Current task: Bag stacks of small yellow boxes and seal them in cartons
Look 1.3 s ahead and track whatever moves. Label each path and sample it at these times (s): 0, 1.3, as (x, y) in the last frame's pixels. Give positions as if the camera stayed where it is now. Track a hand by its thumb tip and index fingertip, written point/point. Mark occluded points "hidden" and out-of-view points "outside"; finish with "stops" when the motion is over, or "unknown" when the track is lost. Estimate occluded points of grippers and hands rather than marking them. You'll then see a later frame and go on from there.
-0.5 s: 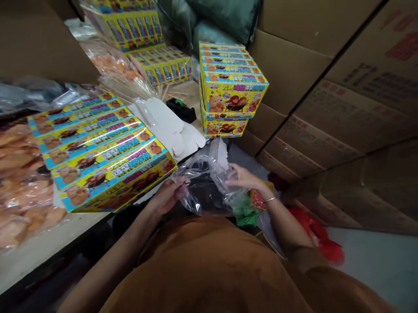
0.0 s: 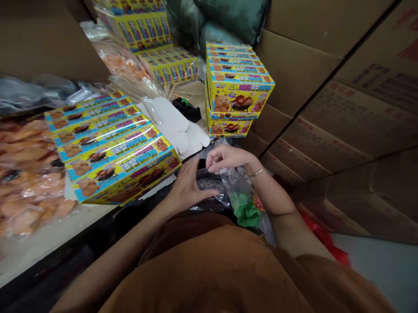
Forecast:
clear plastic bag: (216, 181) (198, 215)
left hand: (210, 187)/(202, 168) (178, 217)/(176, 212)
right hand: (210, 172)/(210, 168) (190, 148)/(185, 142)

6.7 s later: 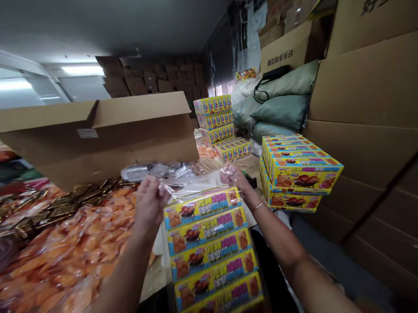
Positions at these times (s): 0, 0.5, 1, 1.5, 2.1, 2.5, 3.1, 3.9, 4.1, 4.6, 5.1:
display tray of small yellow boxes: (212, 256) (206, 244) (176, 183) (188, 206) (188, 206) (188, 206) (188, 206) (188, 206) (188, 206) (185, 205) (184, 205)
clear plastic bag: (208, 239) (198, 214) (176, 186) (192, 213) (194, 211) (193, 210) (193, 211) (189, 210) (188, 208) (186, 206) (185, 206)
left hand: (164, 179)/(157, 191) (128, 100)/(121, 118) unknown

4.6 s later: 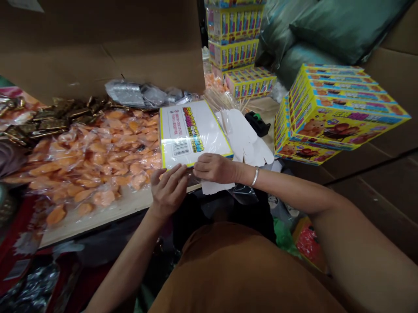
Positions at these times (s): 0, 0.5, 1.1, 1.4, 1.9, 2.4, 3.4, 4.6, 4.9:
display tray of small yellow boxes: (193, 137) (192, 137) (194, 137) (193, 135) (193, 136) (193, 138) (196, 134) (186, 134) (182, 133)
clear plastic bag: (193, 139) (192, 139) (194, 139) (194, 137) (193, 138) (194, 139) (196, 136) (185, 136) (183, 135)
left hand: (184, 177)/(191, 180) (187, 174)/(190, 177) (187, 167)/(189, 161) (194, 163)/(194, 164) (196, 163)/(194, 164) (216, 171)/(210, 154) (224, 162)/(215, 168) (213, 153)/(211, 157) (203, 151)/(204, 145)
right hand: (195, 173)/(197, 179) (197, 174)/(200, 174) (198, 161)/(200, 164) (200, 185)/(201, 165) (230, 167)/(231, 170) (224, 157)/(225, 161) (238, 156)/(237, 158) (212, 139)/(221, 134) (216, 144)/(209, 144)

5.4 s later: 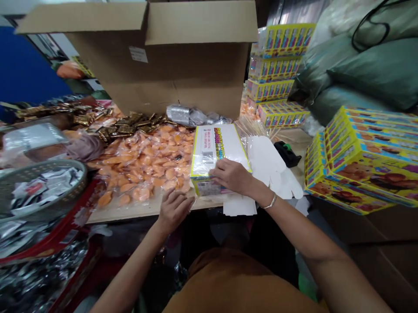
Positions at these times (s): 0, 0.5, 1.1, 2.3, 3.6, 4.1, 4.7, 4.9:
display tray of small yellow boxes: (219, 156) (221, 153) (221, 157) (225, 155) (226, 152) stops
clear plastic bag: (219, 158) (221, 154) (221, 158) (224, 157) (226, 154) stops
left hand: (191, 201)/(195, 199) (203, 182)/(205, 183) (201, 186)/(204, 186) (200, 186)/(198, 184) (214, 168)/(209, 170) (220, 166)/(216, 167) (223, 168)/(221, 166) (222, 167)/(221, 166)
right hand: (213, 177)/(212, 175) (222, 170)/(226, 175) (209, 195)/(211, 192) (220, 175)/(219, 178) unknown

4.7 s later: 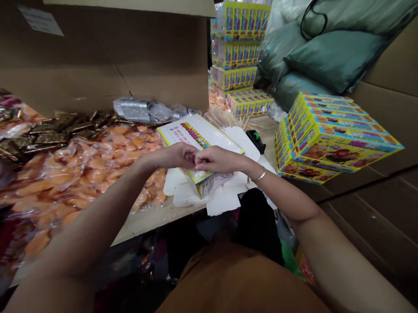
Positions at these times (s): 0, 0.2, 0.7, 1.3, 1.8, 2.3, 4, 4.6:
display tray of small yellow boxes: (199, 148) (198, 149) (200, 151) (193, 156) stops
clear plastic bag: (200, 150) (199, 151) (201, 153) (195, 157) stops
left hand: (199, 171)/(196, 168) (198, 170)/(197, 168) (197, 170)/(196, 166) (210, 168)/(210, 166) (212, 171)/(213, 168) (219, 172)/(212, 166) (219, 171)/(217, 166) (216, 170)/(215, 165)
right hand: (197, 169)/(204, 171) (195, 169)/(205, 172) (242, 148)/(238, 147) (222, 181)/(222, 179) (227, 195)/(223, 192) (222, 191)/(220, 193) (264, 144)/(263, 151) (221, 171)/(215, 162)

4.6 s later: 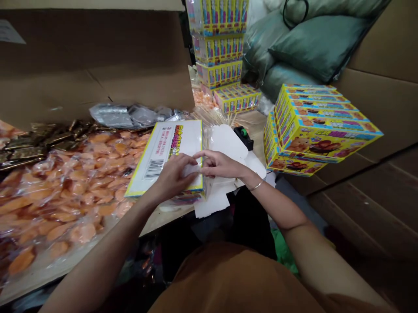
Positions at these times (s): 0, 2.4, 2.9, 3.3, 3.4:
display tray of small yellow boxes: (169, 161) (171, 197) (192, 125) (233, 91) (240, 85)
clear plastic bag: (170, 162) (171, 197) (192, 125) (233, 91) (240, 85)
left hand: (196, 172)/(196, 166) (142, 231)/(151, 217) unknown
right hand: (197, 174)/(194, 164) (200, 167)/(208, 160) (240, 107)/(239, 103) unknown

